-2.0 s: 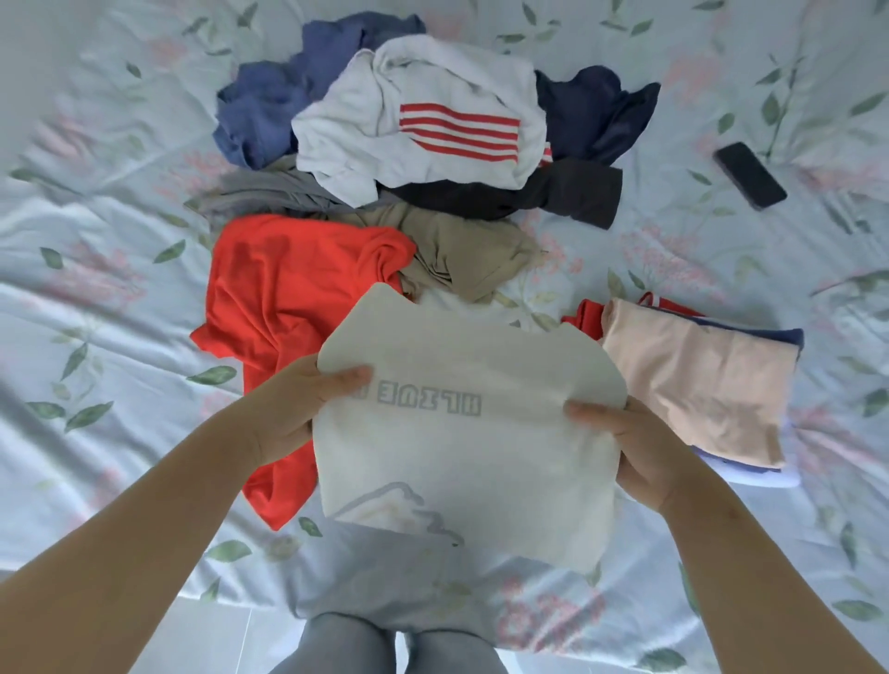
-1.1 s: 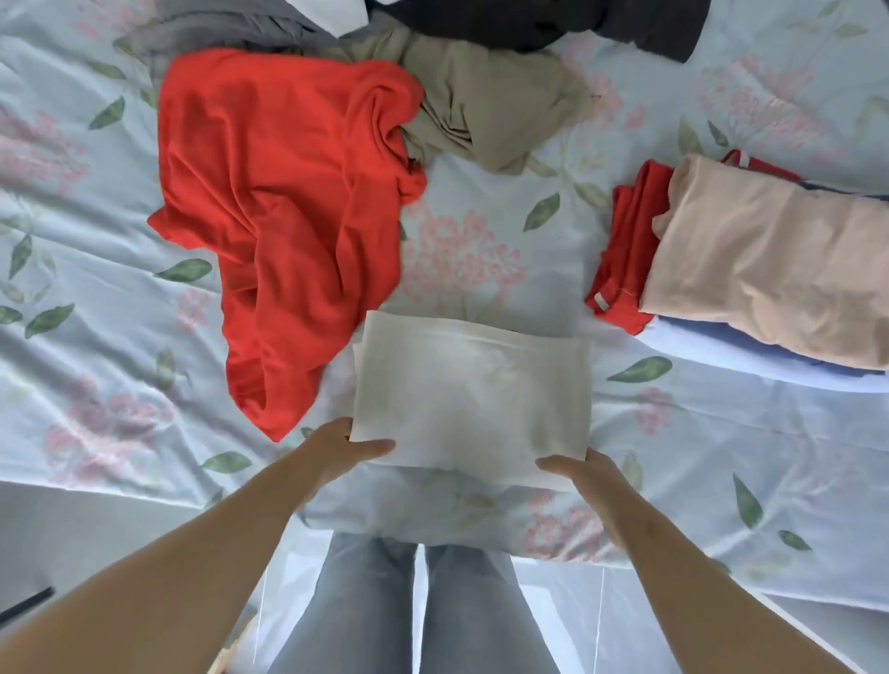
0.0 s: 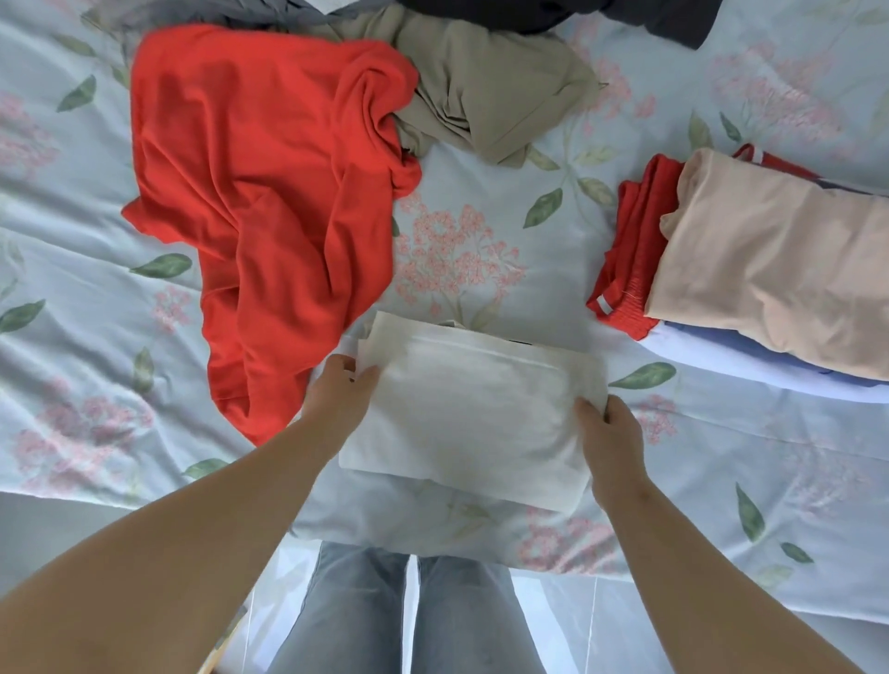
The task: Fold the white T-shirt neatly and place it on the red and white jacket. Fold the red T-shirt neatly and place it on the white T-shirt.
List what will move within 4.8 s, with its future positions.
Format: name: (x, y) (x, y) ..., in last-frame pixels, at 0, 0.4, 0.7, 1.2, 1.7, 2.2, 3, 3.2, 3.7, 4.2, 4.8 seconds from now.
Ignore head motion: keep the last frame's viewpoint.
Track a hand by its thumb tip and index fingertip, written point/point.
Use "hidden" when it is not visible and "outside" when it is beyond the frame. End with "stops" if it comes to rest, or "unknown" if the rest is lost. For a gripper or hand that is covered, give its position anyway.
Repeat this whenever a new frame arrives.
white T-shirt: (475, 413) (477, 406) (474, 400) (710, 280) (824, 264) (810, 271) stops
red polo T-shirt: (271, 206) (271, 206) (271, 206) (271, 206) (271, 206) (271, 206) (271, 206) (271, 206) (304, 207) (171, 177) (325, 256)
left hand: (374, 366)/(365, 367) (378, 361)/(353, 368) (382, 342)/(385, 354) (576, 195)/(585, 205) (755, 232)/(756, 157) (765, 280)/(778, 232) (488, 334)/(513, 277) (368, 357)/(375, 291) (216, 294)/(214, 256) outside unknown
right hand: (579, 399)/(575, 409) (576, 377)/(590, 381) (562, 378)/(557, 394) (861, 258)/(853, 267) outside (814, 272)/(848, 239) (609, 300)/(636, 254) (489, 308)/(508, 255) (317, 331)/(338, 278) outside unknown

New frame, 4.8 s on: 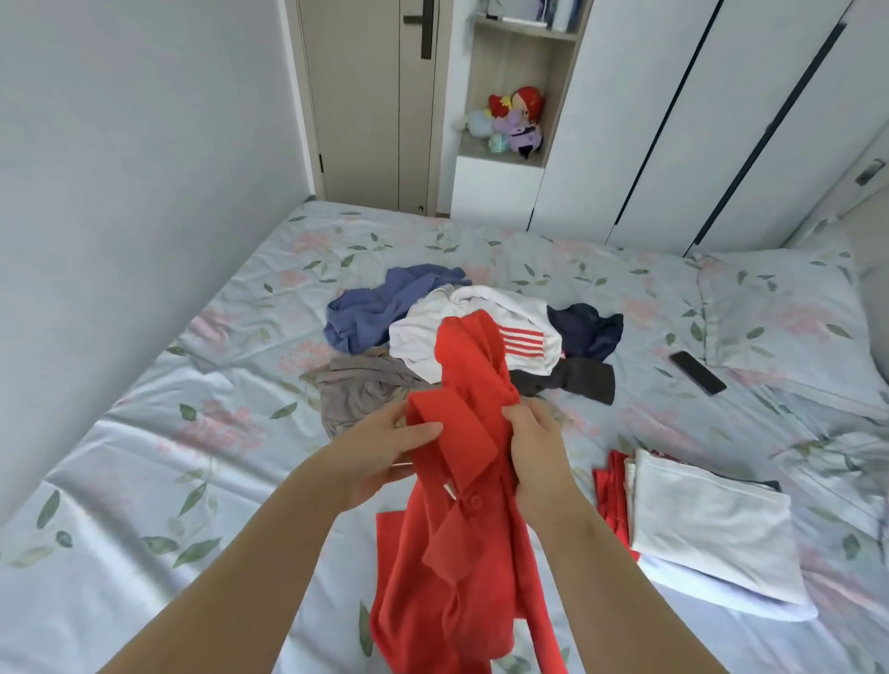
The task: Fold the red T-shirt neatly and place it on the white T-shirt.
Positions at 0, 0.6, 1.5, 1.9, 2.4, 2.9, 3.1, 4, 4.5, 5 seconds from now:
red polo T-shirt: (465, 500) (420, 499) (431, 503) (437, 493) (437, 473) (455, 497) (453, 502) (457, 551) (422, 582) (407, 567)
left hand: (442, 420)/(451, 405) (450, 423)/(471, 400) (421, 423)/(448, 410) (355, 419)/(388, 404) (370, 386)/(364, 416) (361, 443)/(365, 423) (348, 421)/(334, 425) (318, 583)/(312, 592) (261, 540)/(268, 519) (273, 448)/(277, 453)
right hand: (503, 410)/(501, 412) (454, 427)/(468, 391) (489, 447)/(481, 441) (522, 432)/(509, 414) (526, 404)/(525, 422) (503, 415)/(497, 417) (510, 452)/(511, 451) outside (577, 602)/(578, 607) (476, 481)/(482, 475)

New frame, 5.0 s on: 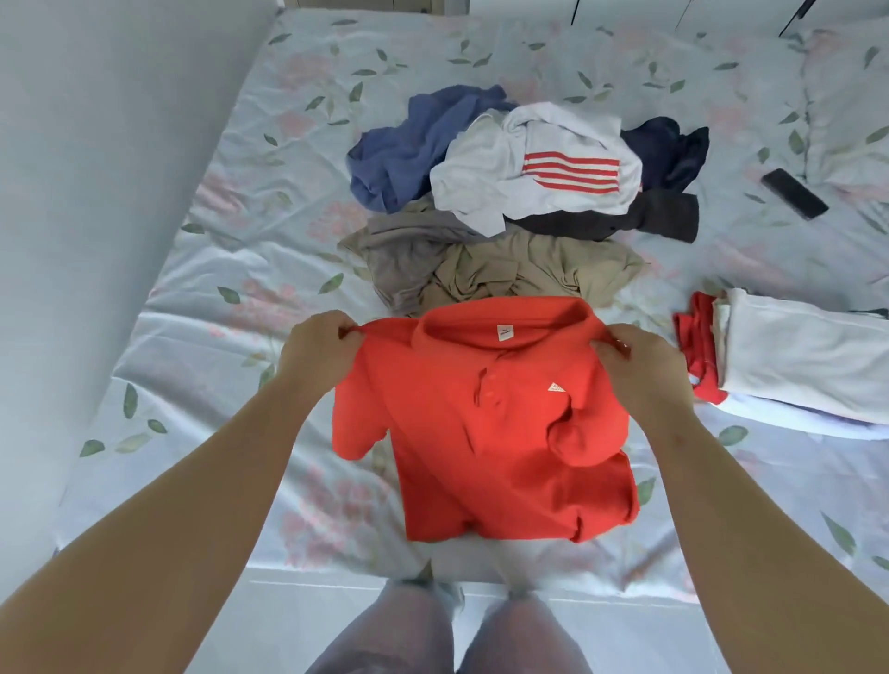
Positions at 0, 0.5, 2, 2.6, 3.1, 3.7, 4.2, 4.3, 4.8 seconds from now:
red polo T-shirt: (489, 424) (490, 340) (498, 354) (494, 351) (485, 344) (492, 356) (500, 360) (502, 360) (507, 391)
left hand: (354, 327)/(358, 332) (373, 239)/(378, 241) (490, 369)/(475, 333) (379, 334)/(369, 344) (339, 337)/(309, 322) (444, 431)/(431, 430) (455, 458)/(438, 477) (447, 446)/(446, 456) (440, 520)/(426, 511)
right hand: (595, 342)/(596, 335) (560, 219)/(560, 213) (600, 288)/(617, 261) (455, 358)/(457, 336) (456, 365)/(457, 338) (560, 422)/(587, 407) (587, 443)/(595, 453) (606, 435)/(614, 445) (626, 501)/(640, 516)

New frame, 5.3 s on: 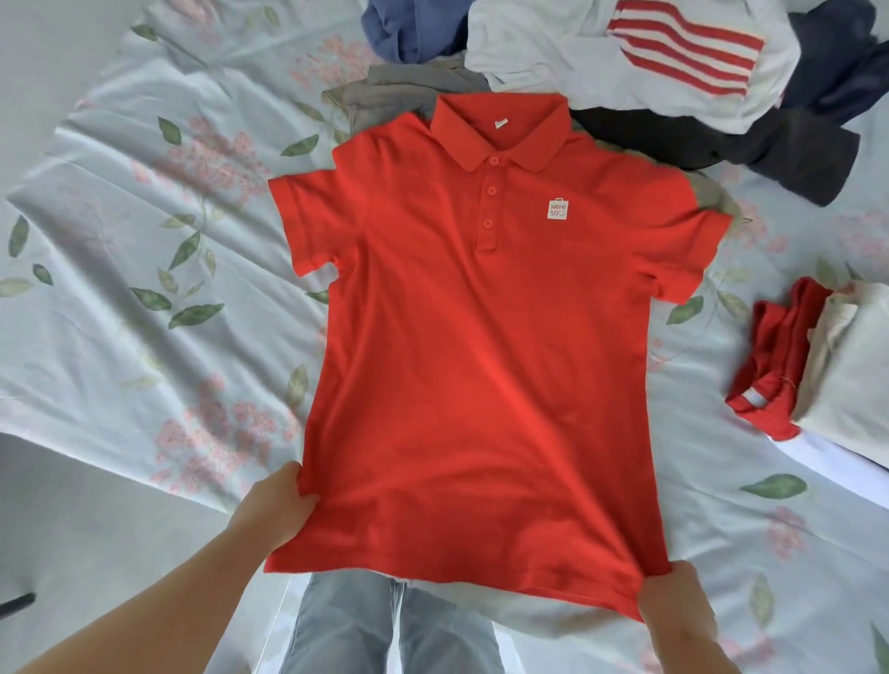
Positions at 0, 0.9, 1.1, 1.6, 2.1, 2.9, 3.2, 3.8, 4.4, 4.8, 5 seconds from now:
red polo T-shirt: (483, 347) (484, 326) (484, 315) (481, 298) (504, 313) (510, 286) (517, 306) (518, 288) (493, 286) (411, 277) (409, 295)
left hand: (313, 485)/(302, 484) (310, 259)/(323, 297) (304, 210)/(310, 242) (423, 215)/(402, 160) (518, 271)/(501, 220) (512, 203)/(500, 196) (611, 209)/(587, 198) (631, 228)/(601, 217) (539, 199)/(542, 194) (376, 160)/(380, 148) (353, 187)/(361, 180)
right hand: (650, 589)/(662, 578) (454, 362)/(475, 323) (458, 361)/(475, 326) (494, 339)/(507, 319) (668, 270)/(682, 302) (589, 255)/(592, 249) (604, 300)/(622, 284) (620, 317)/(630, 316) (532, 299)/(538, 263) (393, 315)/(390, 281) (402, 350)/(407, 332)

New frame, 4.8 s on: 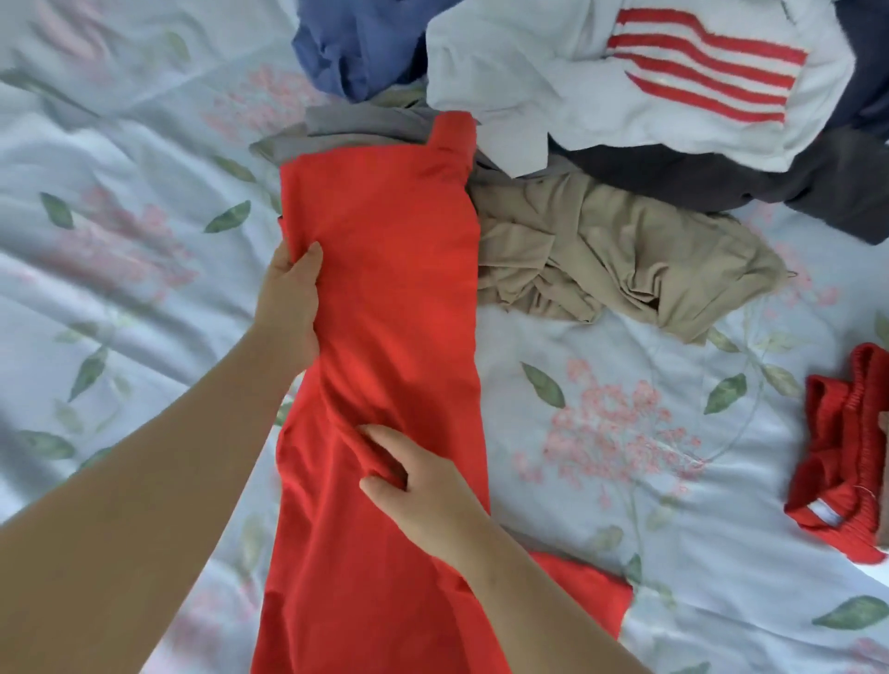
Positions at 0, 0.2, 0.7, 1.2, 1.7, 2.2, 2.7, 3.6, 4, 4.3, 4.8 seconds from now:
red polo T-shirt: (382, 403) (383, 411) (388, 448) (375, 478) (370, 476) (354, 565) (345, 604) (356, 353) (366, 386) (365, 444) (276, 563)
left hand: (322, 245)/(327, 230) (299, 272)/(311, 257) (356, 399)/(332, 380) (322, 582)/(318, 551) outside/(293, 625) outside outside (278, 396)/(241, 352) (278, 496)/(276, 499) (289, 542)/(265, 510) (142, 537)/(187, 503)
right hand: (361, 470)/(354, 415) (379, 501)/(384, 465) (430, 617)/(450, 610) outside outside/(489, 650) outside outside (445, 426)/(490, 390) (439, 528)/(439, 527) (404, 552)/(445, 536) (444, 573)/(440, 555)

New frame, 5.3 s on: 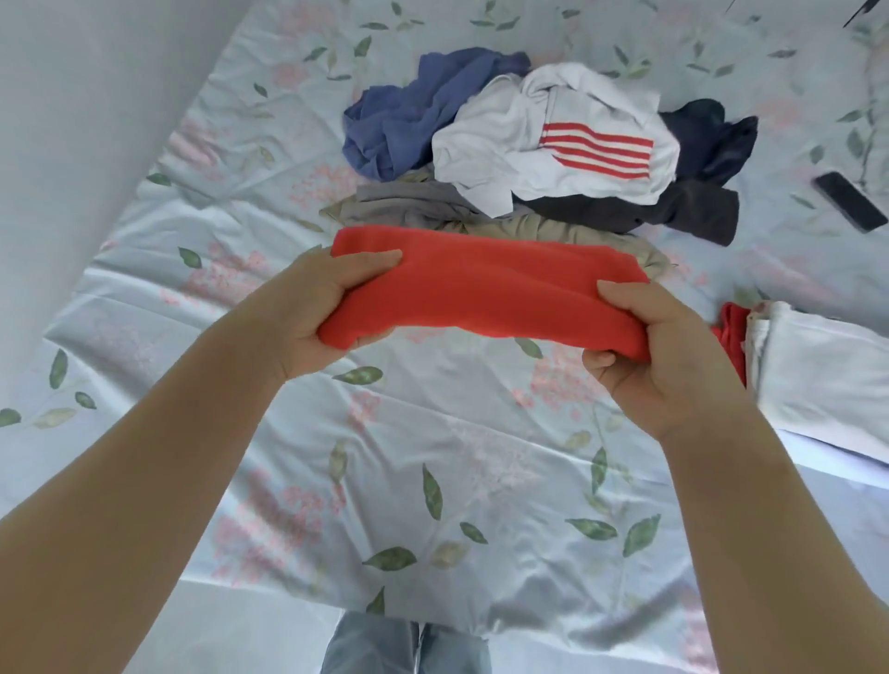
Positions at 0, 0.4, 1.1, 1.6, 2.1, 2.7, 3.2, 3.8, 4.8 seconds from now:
red polo T-shirt: (489, 288) (459, 447) (459, 446) (462, 442) (461, 434) (493, 370) (476, 447) (467, 446) (496, 427)
left hand: (402, 261)/(402, 257) (411, 512)/(392, 487) (430, 427)/(427, 416) (422, 379)/(410, 373) (430, 414)/(429, 407) (427, 394)/(423, 380) (418, 426)/(412, 419) (460, 442)/(459, 409) (462, 390)/(452, 391)
right hand: (586, 289)/(591, 280) (508, 544)/(516, 544) (513, 411)/(523, 409) (540, 362)/(543, 366) (504, 423)/(500, 417) (529, 403)/(531, 386) (521, 448)/(527, 446) (475, 442)/(489, 411) (544, 430)/(599, 397)

